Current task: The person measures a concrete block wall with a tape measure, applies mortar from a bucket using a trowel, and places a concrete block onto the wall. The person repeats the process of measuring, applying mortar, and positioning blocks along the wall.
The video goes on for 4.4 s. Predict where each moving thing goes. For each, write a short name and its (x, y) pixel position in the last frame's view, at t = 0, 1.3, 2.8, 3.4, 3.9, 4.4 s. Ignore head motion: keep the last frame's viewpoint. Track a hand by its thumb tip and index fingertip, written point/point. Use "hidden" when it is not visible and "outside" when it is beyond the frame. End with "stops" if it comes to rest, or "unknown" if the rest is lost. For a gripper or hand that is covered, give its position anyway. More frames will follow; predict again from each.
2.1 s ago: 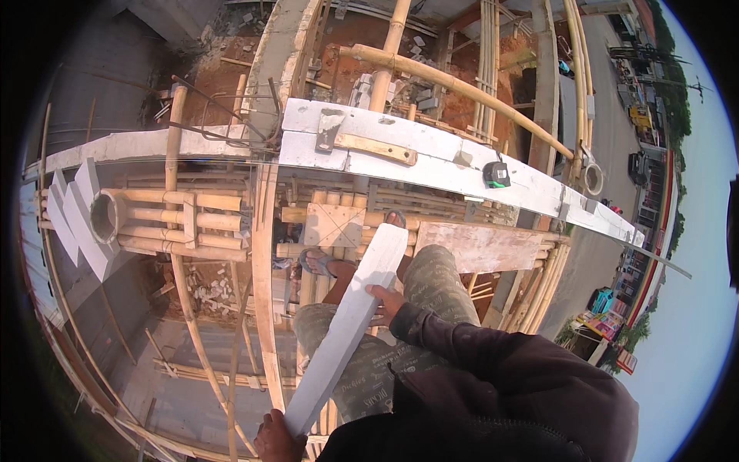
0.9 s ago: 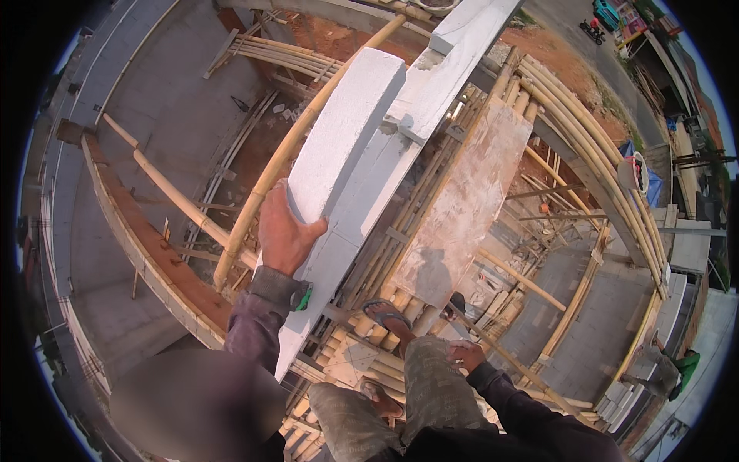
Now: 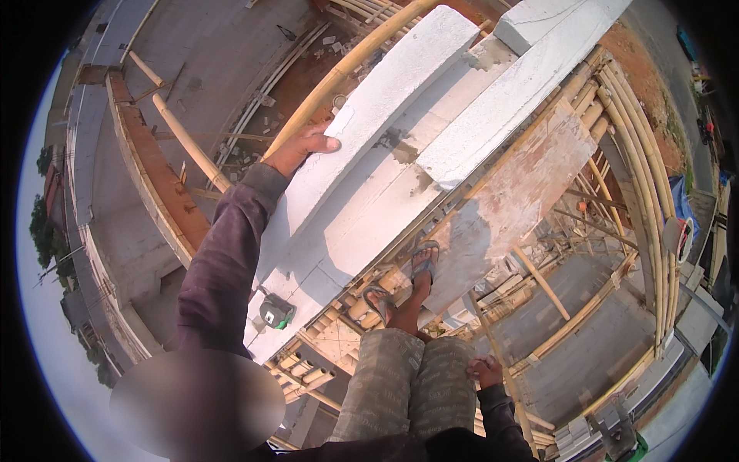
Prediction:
long white concrete block: (352, 133) (448, 87) (373, 178) (383, 161) (393, 128) (375, 146)
left hand: (338, 144)/(346, 131) (396, 178)/(380, 112) (324, 271)/(292, 240) (331, 260)/(298, 223) (319, 243)/(296, 206) (283, 256)/(297, 228)
right hand: (476, 362)/(475, 357) (515, 314)/(512, 309) (465, 79)/(449, 51) (463, 83)/(456, 53) (476, 98)/(441, 50) (446, 63)/(435, 54)

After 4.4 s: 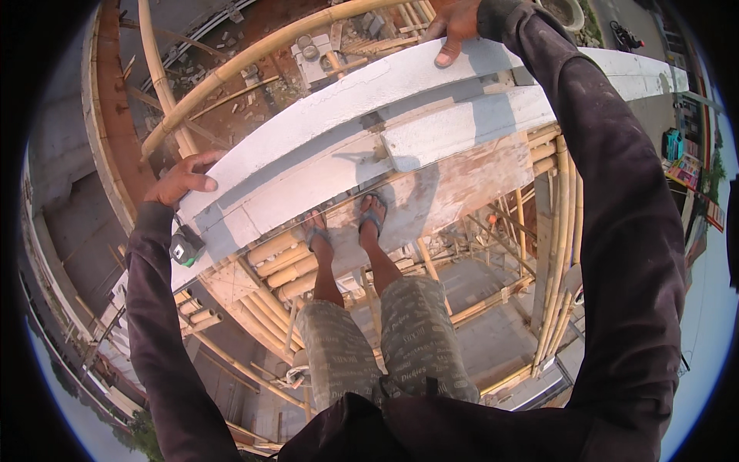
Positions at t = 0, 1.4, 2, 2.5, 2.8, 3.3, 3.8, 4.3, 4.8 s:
long white concrete block: (346, 102) (354, 102) (404, 96) (437, 91) (474, 86) (513, 88) (476, 101) (494, 85) (470, 68)
left hand: (213, 187)/(232, 158) (249, 202)/(233, 160) (276, 180)/(265, 134) (289, 179)/(276, 133) (340, 160)/(320, 104) (442, 106)/(418, 55) (429, 104)/(417, 57) (372, 137)/(395, 64) (355, 105)/(377, 35)
right hand: (450, 56)/(442, 43) (392, 72)/(411, 56) (544, 144)/(543, 136) (508, 77)/(527, 60) (504, 76)/(525, 60) (494, 229)/(501, 221) (465, 268)/(469, 261) (448, 267)/(455, 259) (452, 271)/(456, 262)

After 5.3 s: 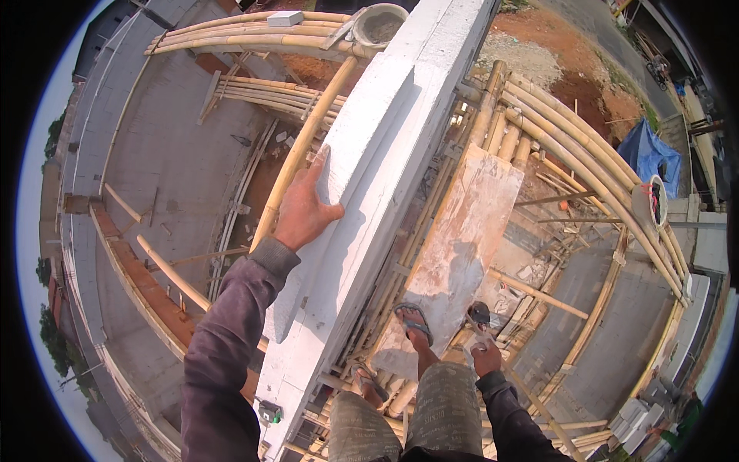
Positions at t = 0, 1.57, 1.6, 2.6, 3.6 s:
long white concrete block: (344, 167) (295, 204) (295, 204) hidden hidden
left hand: (336, 211)/(320, 155) (217, 283)/(204, 259) (208, 311)/(195, 290) (439, 439)/(443, 435) (391, 439)/(397, 436)
right hand: (474, 349)/(477, 341) (483, 352)/(483, 350) (480, 350)/(480, 349) (347, 396)/(349, 393) outside

